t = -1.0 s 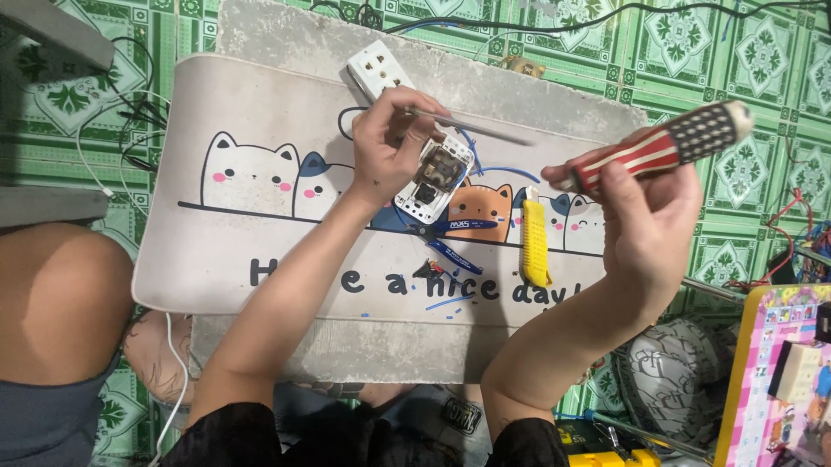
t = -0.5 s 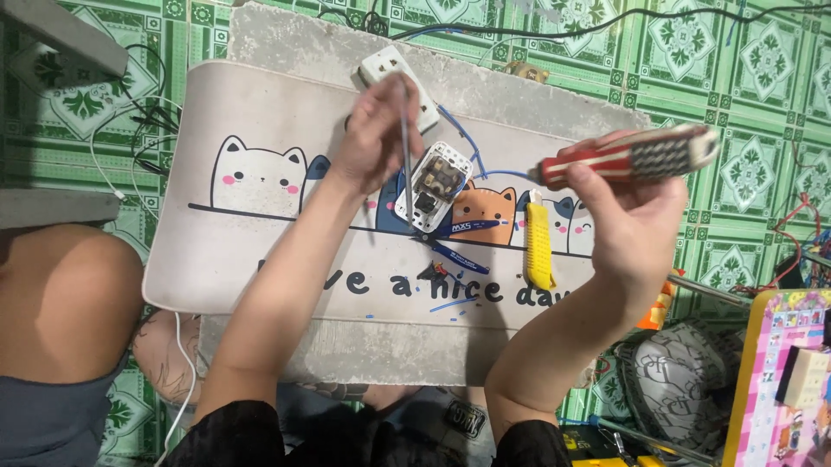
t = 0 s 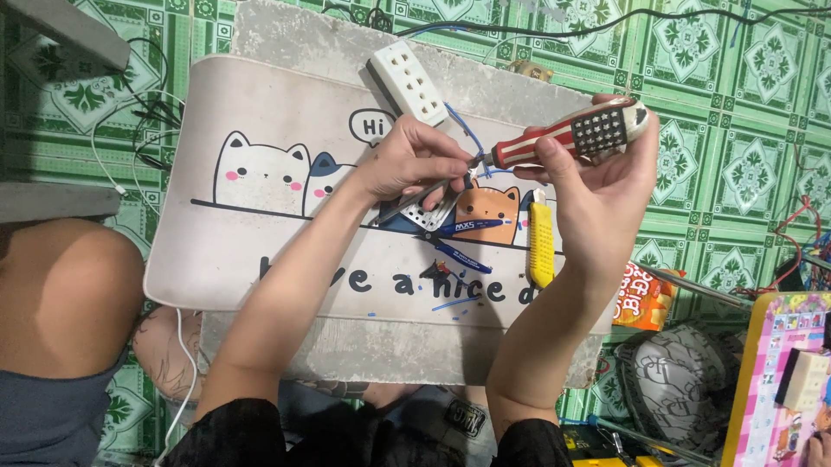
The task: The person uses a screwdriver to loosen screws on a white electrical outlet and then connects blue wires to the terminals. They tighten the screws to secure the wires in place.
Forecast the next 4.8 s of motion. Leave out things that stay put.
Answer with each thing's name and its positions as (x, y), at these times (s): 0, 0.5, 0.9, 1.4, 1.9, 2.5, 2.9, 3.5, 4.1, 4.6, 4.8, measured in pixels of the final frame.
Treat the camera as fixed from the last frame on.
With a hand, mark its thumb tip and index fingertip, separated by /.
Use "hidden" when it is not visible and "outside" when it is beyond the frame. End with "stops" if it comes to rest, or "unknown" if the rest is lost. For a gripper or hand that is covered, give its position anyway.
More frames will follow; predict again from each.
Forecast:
screwdriver with stars-and-stripes handle: (567, 136) (551, 142) (553, 153) (562, 147) (584, 147) (720, 207) (669, 170) (663, 163) (743, 194) (718, 214) (702, 204)
metal screwdriver shaft: (435, 184) (430, 191) (427, 194) (443, 197) (459, 184) (576, 188) (570, 166) (566, 165) (579, 181) (559, 190) (554, 185)
opened white electrical outlet: (435, 201) (435, 201) (435, 201) (435, 201) (435, 201) (472, 194) (476, 192) (477, 196) (466, 191) (493, 188) (493, 187)
left hand: (461, 173)/(472, 167) (466, 181)/(473, 170) (467, 185)/(450, 169) (473, 188)/(473, 172) (470, 186)/(475, 181) (458, 178)/(481, 177) (465, 193)/(479, 186) (462, 185)/(486, 177) (451, 164)/(478, 160) (476, 165)/(490, 154) (479, 163)/(497, 153)
right hand: (545, 138)/(595, 110) (516, 147)/(586, 100) (515, 167)/(582, 120) (529, 154)/(579, 120) (546, 148)/(611, 126) (685, 186)/(763, 182) (629, 161)/(684, 154) (616, 155)/(629, 149) (721, 175)/(715, 165) (690, 193)/(718, 192) (662, 181)/(695, 179)

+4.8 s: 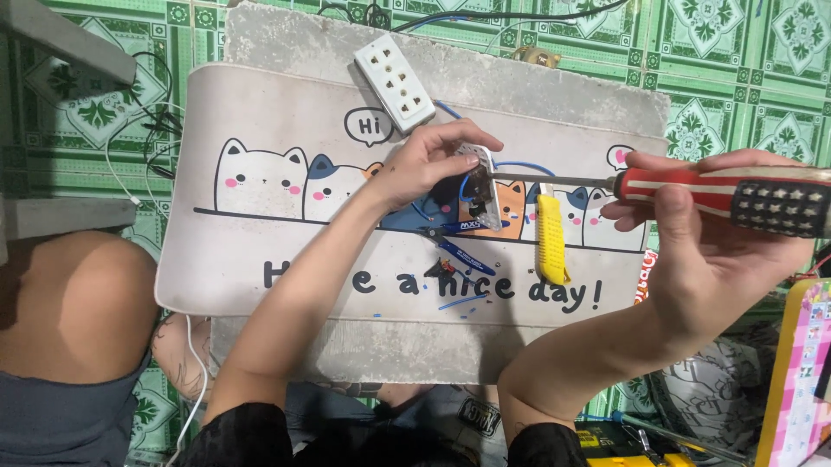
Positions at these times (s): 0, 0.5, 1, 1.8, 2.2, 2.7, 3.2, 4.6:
screwdriver with stars-and-stripes handle: (714, 195) (704, 197) (685, 219) (676, 212) (690, 216) (681, 230) (675, 229) (675, 208)
metal screwdriver shaft: (552, 180) (545, 181) (537, 188) (530, 183) (538, 187) (536, 191) (533, 193) (530, 184)
right hand: (668, 171)/(706, 167) (653, 174)/(690, 162) (611, 211)/(724, 169) (688, 230)/(804, 197) (714, 219)/(830, 234) (696, 222)/(763, 210) (708, 266)/(810, 215) (740, 252)/(807, 243)

